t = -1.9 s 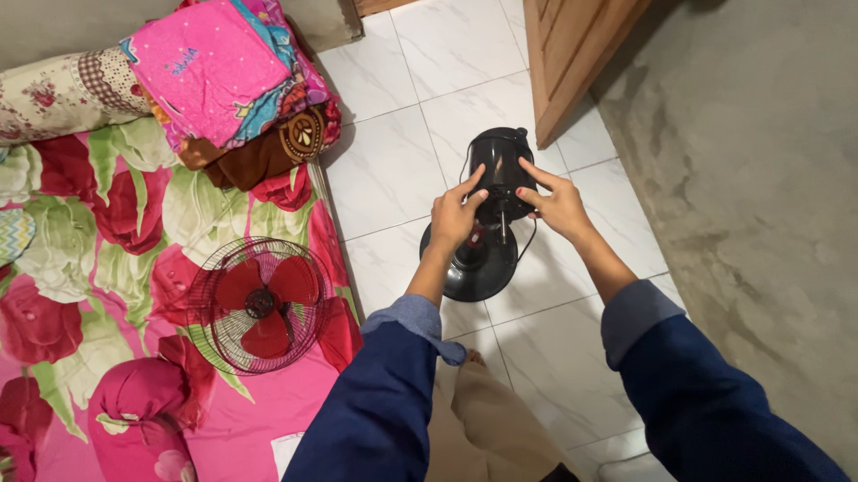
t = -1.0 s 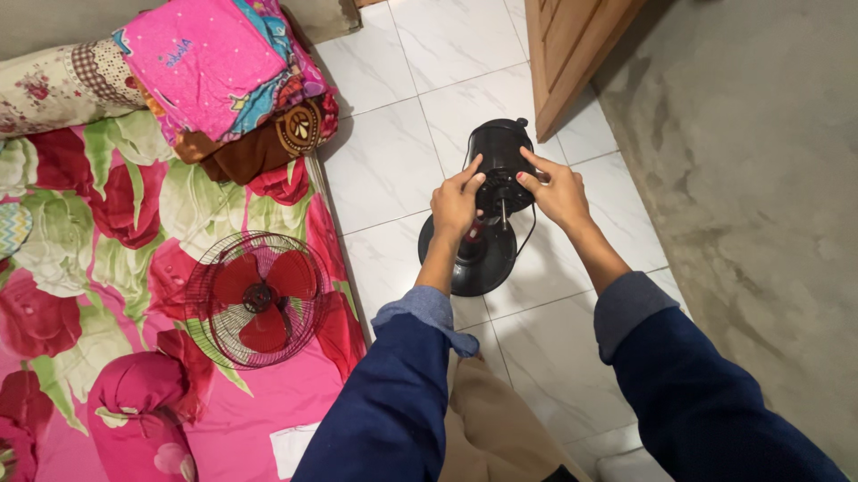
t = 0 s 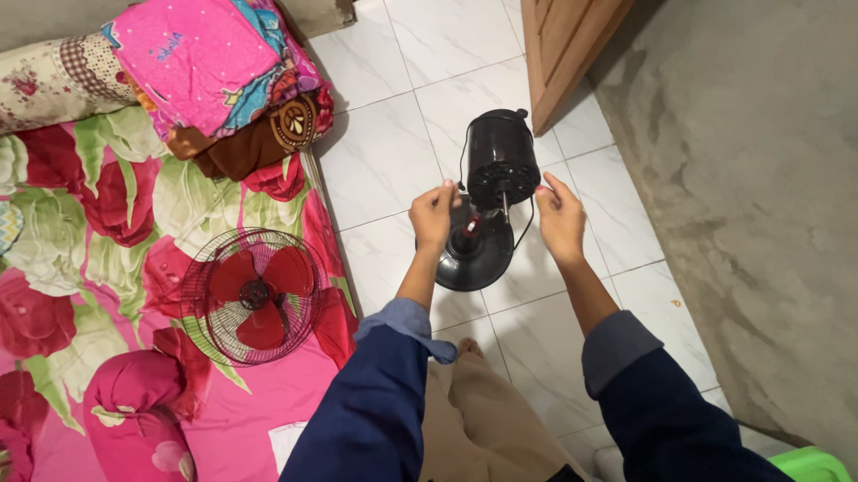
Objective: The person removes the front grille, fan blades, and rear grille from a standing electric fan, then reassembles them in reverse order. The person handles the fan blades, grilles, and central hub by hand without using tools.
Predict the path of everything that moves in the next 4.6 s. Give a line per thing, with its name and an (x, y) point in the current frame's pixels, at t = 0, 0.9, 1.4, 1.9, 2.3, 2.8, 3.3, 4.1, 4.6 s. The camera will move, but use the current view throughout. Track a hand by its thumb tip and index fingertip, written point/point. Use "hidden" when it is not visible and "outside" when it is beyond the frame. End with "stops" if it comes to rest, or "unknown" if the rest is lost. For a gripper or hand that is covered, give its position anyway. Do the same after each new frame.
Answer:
black wire rear fan grille: (253, 295) (253, 295) (253, 295) (253, 295) (253, 295) (253, 295) (253, 295) (254, 288) (226, 291)
left hand: (450, 181)/(455, 188) (408, 237)/(419, 240) (367, 285)/(361, 272) (315, 325)/(312, 318) (296, 375)/(291, 367) (298, 378)/(292, 368) (299, 349)/(286, 361) (302, 348)/(288, 345) (280, 350)/(266, 347)
right hand: (539, 190)/(546, 172) (513, 241)/(509, 232) (447, 253)/(441, 247) (394, 259)/(390, 255) (378, 248)/(375, 245) (370, 252)/(368, 246) (357, 242)/(366, 227) (361, 253)/(358, 239) (353, 250)/(346, 235)

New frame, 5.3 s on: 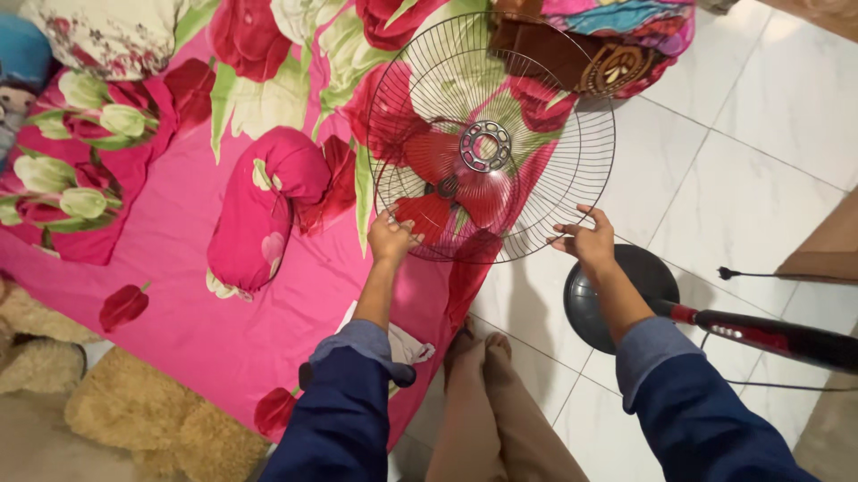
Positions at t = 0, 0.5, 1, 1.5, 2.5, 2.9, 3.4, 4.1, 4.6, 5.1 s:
black wire rear fan grille: (485, 145) (556, 125) (676, 148) (800, 199) outside outside outside outside outside outside
left hand: (408, 226)/(397, 205) (425, 206)/(418, 179) (460, 188)/(462, 155) (492, 166)/(504, 130) (592, 247)/(615, 213) (606, 271)/(630, 239) (610, 281)/(631, 250) (610, 271)/(629, 240) (611, 270)/(628, 239) (617, 262)/(634, 232)
right hand: (569, 230)/(579, 209) (604, 245)/(620, 222) (649, 281)/(672, 275) (705, 314)/(722, 301) (754, 440)/(765, 431) (754, 460)/(764, 451) (755, 461)/(764, 451) (758, 445)/(763, 436) (764, 440)/(767, 431) (769, 433)/(774, 426)

